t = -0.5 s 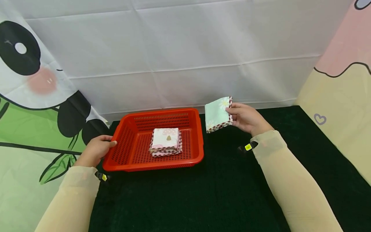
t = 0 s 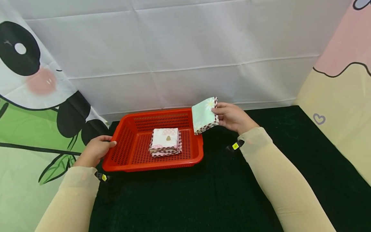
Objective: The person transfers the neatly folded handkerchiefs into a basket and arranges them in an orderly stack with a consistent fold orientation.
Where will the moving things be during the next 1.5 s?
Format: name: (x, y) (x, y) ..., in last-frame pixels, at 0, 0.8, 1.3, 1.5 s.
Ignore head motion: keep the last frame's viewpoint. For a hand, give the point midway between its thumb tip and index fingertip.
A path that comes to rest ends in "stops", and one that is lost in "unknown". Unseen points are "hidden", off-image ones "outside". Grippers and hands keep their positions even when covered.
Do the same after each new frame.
folded mint-green handkerchief with checkered trim: (205, 115) (184, 115) (177, 119) (173, 121)
right hand: (205, 108) (183, 109) (175, 112) (170, 114)

